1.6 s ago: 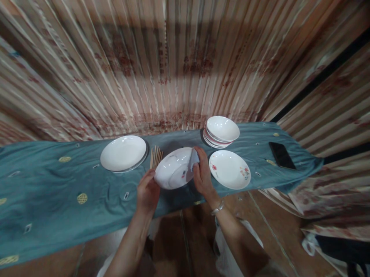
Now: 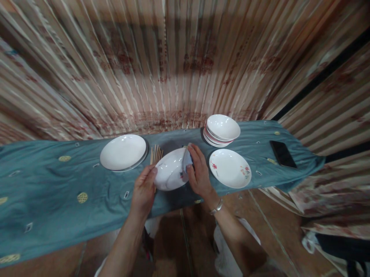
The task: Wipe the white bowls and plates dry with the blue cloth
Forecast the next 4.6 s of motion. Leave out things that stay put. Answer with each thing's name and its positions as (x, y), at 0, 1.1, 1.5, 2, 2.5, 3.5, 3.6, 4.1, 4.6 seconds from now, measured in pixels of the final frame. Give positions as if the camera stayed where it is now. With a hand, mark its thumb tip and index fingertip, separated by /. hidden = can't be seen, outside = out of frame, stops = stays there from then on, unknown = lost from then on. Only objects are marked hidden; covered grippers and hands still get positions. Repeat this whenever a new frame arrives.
white bowl: (172, 169) (164, 168) (162, 168) (167, 169) (166, 169) (168, 168) (168, 168) stops
small blue cloth: (187, 162) (176, 159) (178, 160) (183, 159) (184, 163) (184, 175) (184, 175) (180, 184) (173, 187)
left hand: (159, 167)/(159, 167) (151, 169)/(151, 170) (147, 168)/(148, 169) (151, 168)/(154, 167) (151, 168)/(155, 164) (152, 169)/(155, 161) (152, 169)/(155, 160) (152, 168)/(155, 160) (155, 167)/(158, 158)
right hand: (189, 165)/(189, 147) (178, 163)/(177, 146) (181, 163)/(181, 149) (186, 161)/(185, 149) (185, 167)/(185, 154) (183, 183)/(187, 168) (184, 185)/(189, 168) (184, 193)/(186, 175) (182, 194)/(176, 178)

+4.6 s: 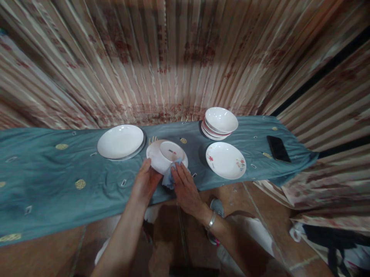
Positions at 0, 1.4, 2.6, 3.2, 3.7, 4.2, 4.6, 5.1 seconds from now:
small blue cloth: (169, 176) (154, 161) (154, 140) (169, 137) (178, 142) (182, 149) (188, 159) (181, 169)
left hand: (152, 157)/(155, 149) (148, 158)/(154, 150) (162, 162)/(160, 149) (160, 162)/(158, 150) (159, 162)/(157, 150) (157, 160)/(154, 149) stops
right hand: (178, 183)/(172, 167) (155, 170)/(151, 156) (155, 138)/(156, 143) (168, 136)/(167, 141) (179, 141)/(176, 145) (184, 148)/(180, 147) (191, 161)/(188, 155) (183, 177)/(187, 160)

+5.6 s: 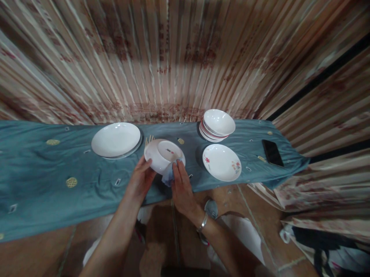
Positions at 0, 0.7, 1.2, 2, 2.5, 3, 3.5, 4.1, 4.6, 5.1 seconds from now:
small blue cloth: (168, 174) (164, 170) (163, 164) (171, 154) (176, 156) (178, 160) (180, 161) (178, 165) (172, 167) (170, 158)
left hand: (155, 158)/(150, 146) (162, 161)/(157, 145) (161, 163)/(159, 150) (163, 164)/(160, 150) (163, 164)/(161, 150) (163, 163)/(160, 151) (162, 164)/(160, 151) (162, 163)/(159, 152) (162, 163)/(159, 149) (162, 164)/(160, 152)
right hand: (176, 181)/(175, 163) (170, 176)/(169, 158) (165, 168)/(166, 147) (172, 158)/(171, 141) (176, 159)/(176, 145) (180, 163)/(178, 150) (181, 164)/(183, 151) (181, 167)/(177, 161) (176, 173)/(171, 162) (171, 169)/(168, 152)

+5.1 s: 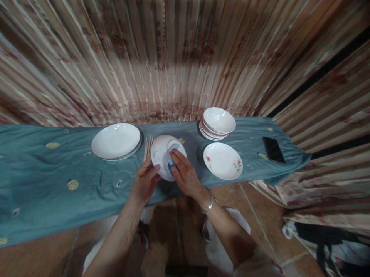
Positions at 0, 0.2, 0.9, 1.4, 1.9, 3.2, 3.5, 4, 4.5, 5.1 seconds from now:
small blue cloth: (171, 158) (172, 154) (175, 150) (178, 151) (181, 157) (166, 162) (166, 159) (175, 152) (180, 151) (182, 155)
right hand: (172, 169)/(168, 152) (171, 166)/(168, 149) (174, 158)/(172, 145) (178, 160)/(177, 149) (181, 165)/(178, 155) (169, 167)/(163, 152) (169, 162)/(164, 146) (179, 147)/(174, 137) (182, 148)/(178, 139) (185, 154)/(182, 147)

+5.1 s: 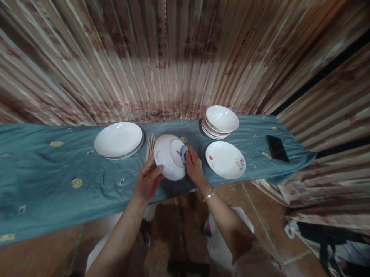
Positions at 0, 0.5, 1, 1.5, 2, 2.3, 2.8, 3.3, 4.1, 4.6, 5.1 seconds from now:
small blue cloth: (184, 154) (184, 158) (179, 163) (173, 165) (171, 158) (175, 158) (166, 163) (164, 152) (174, 145) (180, 146) (179, 152)
right hand: (187, 153)/(184, 146) (185, 162)/(187, 151) (178, 173)/(184, 154) (174, 176)/(177, 157) (173, 168)/(171, 149) (174, 163)/(175, 151) (171, 174)/(160, 160) (170, 157)/(163, 144) (178, 147)/(173, 137) (182, 151)/(181, 140) (182, 159)/(180, 148)

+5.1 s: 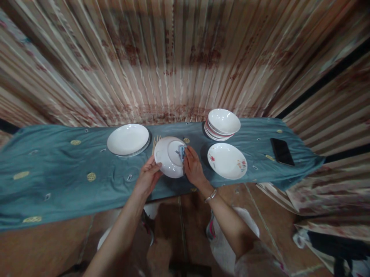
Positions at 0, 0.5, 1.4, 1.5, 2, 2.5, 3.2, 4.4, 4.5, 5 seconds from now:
small blue cloth: (182, 152) (177, 163) (169, 158) (171, 156) (179, 151) (184, 155) (178, 161) (180, 158) (180, 159) (175, 164)
left hand: (165, 163)/(162, 151) (160, 167)/(159, 157) (157, 158)/(157, 154) (158, 158)/(159, 153) (160, 155)/(160, 155) stops
right hand: (185, 159)/(183, 148) (182, 170)/(177, 158) (172, 164)/(168, 152) (173, 162)/(170, 150) (182, 156)/(181, 144) (186, 161)/(185, 149) (182, 170)/(179, 155) (184, 163)/(182, 151) (184, 164)/(181, 152) (180, 170)/(173, 159)

